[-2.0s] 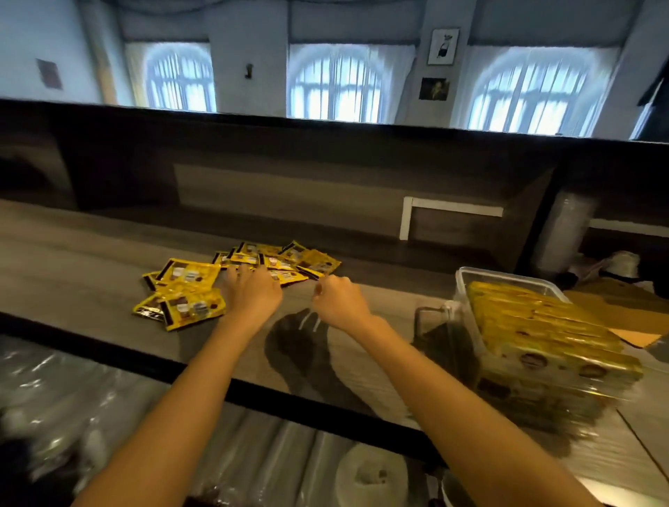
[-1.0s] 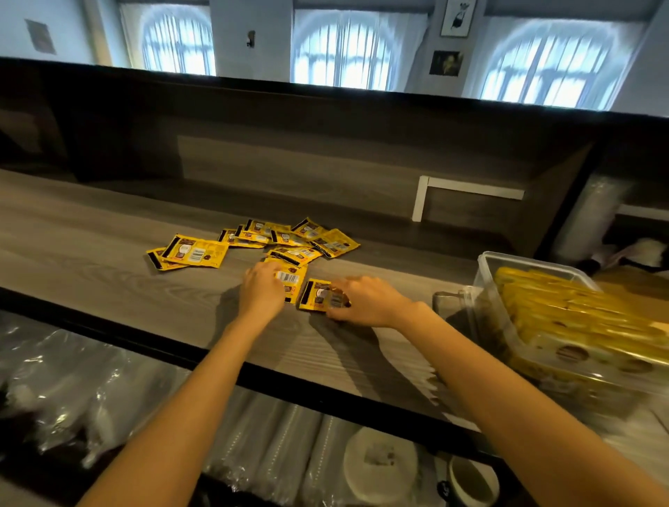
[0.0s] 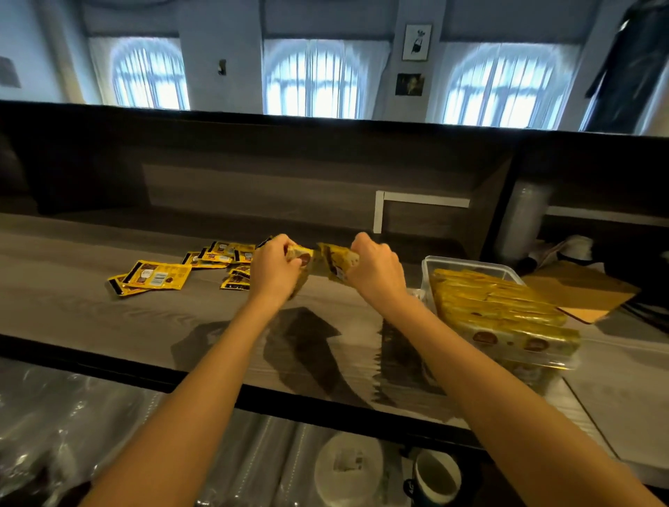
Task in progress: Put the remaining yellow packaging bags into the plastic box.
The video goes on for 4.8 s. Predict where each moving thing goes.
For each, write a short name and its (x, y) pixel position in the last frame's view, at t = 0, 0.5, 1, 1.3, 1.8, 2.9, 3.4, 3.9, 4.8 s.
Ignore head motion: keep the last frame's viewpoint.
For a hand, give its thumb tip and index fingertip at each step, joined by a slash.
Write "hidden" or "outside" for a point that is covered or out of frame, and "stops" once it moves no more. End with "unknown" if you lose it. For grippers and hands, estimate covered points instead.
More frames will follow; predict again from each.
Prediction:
yellow packaging bag: (299, 263) (423, 219) (484, 249) (476, 264) (470, 274) hidden hidden hidden hidden
yellow packaging bag: (338, 262) (450, 217) (504, 252) (494, 266) (489, 287) hidden hidden hidden hidden
yellow packaging bag: (236, 282) (236, 282) (236, 282) (236, 282) (236, 282) (236, 282) (236, 282) (249, 284) (272, 287)
yellow packaging bag: (243, 271) (243, 271) (243, 271) (243, 271) (243, 271) (243, 271) (243, 271) (243, 271) (300, 292)
left hand: (296, 253)/(296, 253) (396, 208)/(404, 200) (461, 235)/(467, 230) (449, 258)/(465, 260) (450, 277)/(447, 289) (457, 250)/(450, 270) (436, 237)/(437, 241) (260, 267)/(259, 263) (248, 298)/(266, 288)
right hand: (344, 265)/(349, 246) (470, 211)/(479, 191) (523, 230)/(515, 226) (495, 251)/(486, 252) (490, 279)/(480, 288) (492, 254)/(479, 270) (476, 237)/(473, 257) (303, 271)/(305, 270) (312, 279)/(324, 301)

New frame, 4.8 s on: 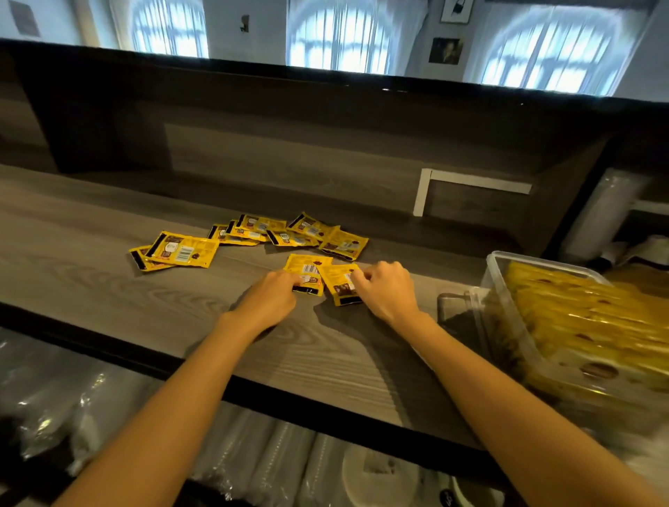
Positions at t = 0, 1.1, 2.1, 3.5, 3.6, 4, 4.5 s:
yellow packaging bag: (306, 273) (365, 251) (571, 250) (553, 271) (556, 271) hidden hidden
yellow packaging bag: (343, 283) (414, 263) (616, 252) (608, 282) (604, 281) hidden hidden
left hand: (283, 286)/(302, 275) (358, 247)/(358, 243) (568, 233)/(572, 231) (530, 262)/(526, 280) (533, 261)/(530, 280) (523, 233)/(524, 234) (333, 258)/(340, 255)
right hand: (357, 270)/(370, 296) (406, 250)/(409, 247) (607, 233)/(590, 230) (588, 278)/(598, 298) (587, 277)/(585, 298) (582, 241)/(565, 243) (387, 264)/(385, 264)

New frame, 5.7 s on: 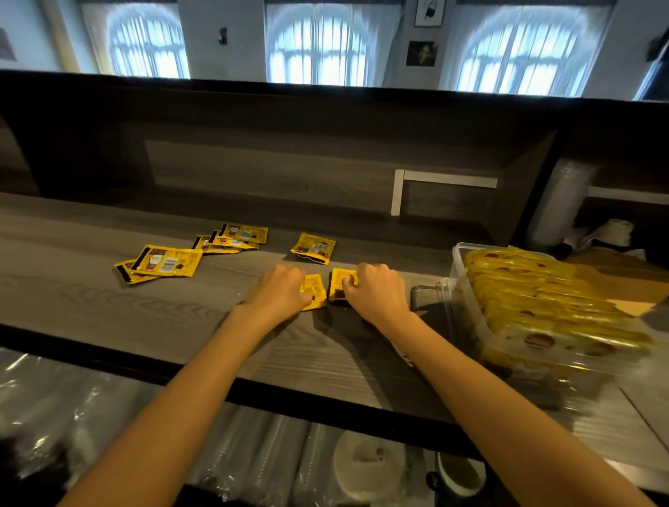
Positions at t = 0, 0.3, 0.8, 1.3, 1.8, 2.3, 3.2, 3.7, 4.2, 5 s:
yellow packaging bag: (311, 291) (310, 294) (309, 286) (367, 205) (487, 203) (499, 233) (494, 255) hidden hidden hidden
yellow packaging bag: (343, 284) (342, 284) (347, 288) (406, 220) (541, 204) (534, 237) (532, 261) hidden hidden hidden
yellow packaging bag: (245, 233) (245, 233) (245, 233) (245, 233) (245, 233) (245, 233) (245, 233) (245, 233) (245, 233) (265, 243)
left hand: (308, 287)/(301, 275) (323, 306)/(298, 299) (297, 291)/(299, 285) (355, 210)/(362, 202) (474, 201)/(486, 198) (494, 224)/(505, 229) (490, 244)/(494, 255) (453, 212)/(460, 207) (275, 260)/(277, 259) (274, 261)/(271, 243)
right hand: (347, 272)/(359, 284) (342, 292)/(352, 286) (365, 297)/(362, 289) (406, 210)/(412, 196) (568, 198)/(566, 191) (567, 225)/(547, 219) (540, 247)/(531, 264) (513, 209)/(501, 211) (322, 274)/(325, 267) (300, 265)/(311, 262)

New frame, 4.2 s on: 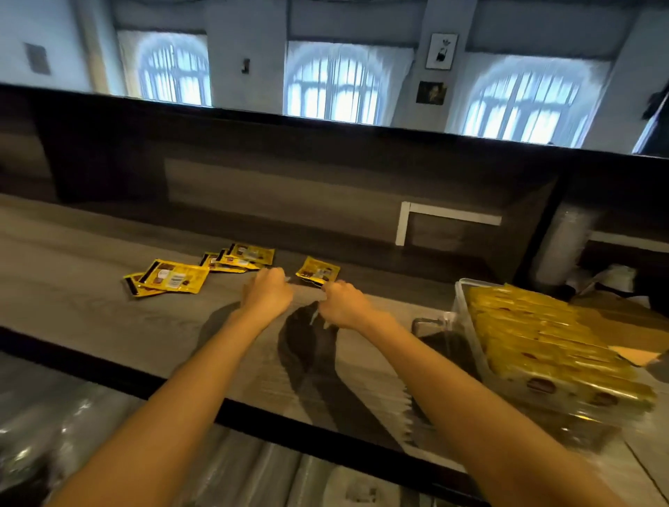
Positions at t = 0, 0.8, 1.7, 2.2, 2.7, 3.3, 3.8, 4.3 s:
yellow packaging bag: (318, 272) (316, 276) (350, 309) (379, 262) (516, 235) (549, 264) (523, 285) (515, 295)
yellow packaging bag: (252, 254) (269, 265) (316, 309) (348, 260) (447, 231) (511, 266) (490, 285) (484, 291)
left hand: (278, 283)/(280, 282) (277, 284)/(275, 266) (304, 316)/(313, 305) (337, 260)/(343, 249) (437, 229)/(444, 224) (504, 258)/(515, 254) (480, 278)/(492, 286) (477, 289)/(479, 304)
right hand: (323, 300)/(326, 293) (302, 289)/(313, 287) (364, 315)/(359, 303) (383, 258)/(389, 258) (539, 228)/(547, 225) (576, 259)/(577, 250) (549, 277)/(533, 278) (539, 296)/(522, 302)

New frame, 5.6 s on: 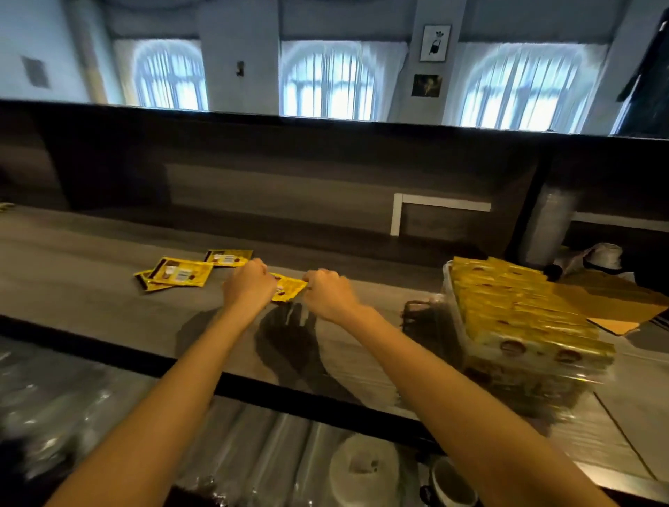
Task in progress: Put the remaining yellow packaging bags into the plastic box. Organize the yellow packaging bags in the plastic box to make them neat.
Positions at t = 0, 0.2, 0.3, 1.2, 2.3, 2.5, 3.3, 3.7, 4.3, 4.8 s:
yellow packaging bag: (286, 287) (273, 286) (273, 285) (323, 285) (520, 231) (529, 239) (519, 248) (501, 264) hidden hidden
yellow packaging bag: (181, 272) (181, 272) (175, 272) (253, 296) (484, 224) (499, 231) (487, 253) (481, 259) hidden hidden
left hand: (259, 273)/(263, 273) (227, 295)/(218, 285) (222, 294)/(204, 276) (277, 302)/(269, 293) (462, 225)/(476, 217) (478, 231)/(493, 224) (469, 257)/(481, 264) (468, 251)/(473, 250) (436, 234)/(453, 226) (256, 242)/(261, 238)
right hand: (307, 289)/(310, 286) (265, 306)/(270, 294) (259, 305)/(263, 294) (337, 296)/(333, 282) (545, 226)/(542, 221) (553, 233)/(549, 227) (551, 233)/(530, 231) (512, 260)/(499, 257) (502, 236)/(488, 223) (309, 264)/(305, 260)

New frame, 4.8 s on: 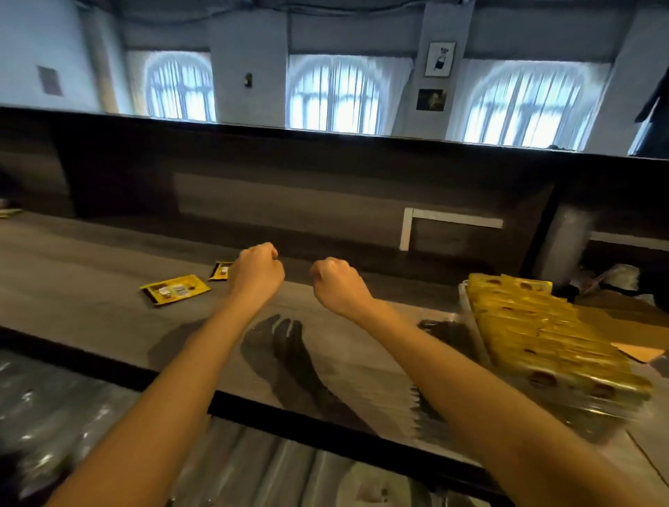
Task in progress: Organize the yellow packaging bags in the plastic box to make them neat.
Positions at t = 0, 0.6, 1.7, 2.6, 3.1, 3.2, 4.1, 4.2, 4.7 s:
yellow packaging bag: (175, 290) (188, 292) (297, 302) (423, 231) (479, 249) (483, 250) (485, 280) (485, 281) (507, 282)
yellow packaging bag: (221, 271) (234, 272) (324, 299) (478, 229) (529, 251) (535, 254) (514, 277) (514, 281) (536, 286)
left hand: (267, 258)/(272, 253) (210, 296)/(202, 287) (280, 307)/(283, 304) (423, 224)/(421, 210) (472, 238)/(473, 228) (476, 241)/(477, 231) (487, 272)/(490, 270) (486, 275)/(488, 272) (492, 271)/(495, 253)
right hand: (321, 281)/(316, 277) (232, 294)/(239, 274) (325, 312)/(330, 300) (494, 230)/(494, 220) (543, 245)/(542, 247) (543, 247)/(544, 246) (525, 270)/(516, 267) (525, 274)/(516, 272) (566, 277)/(550, 261)

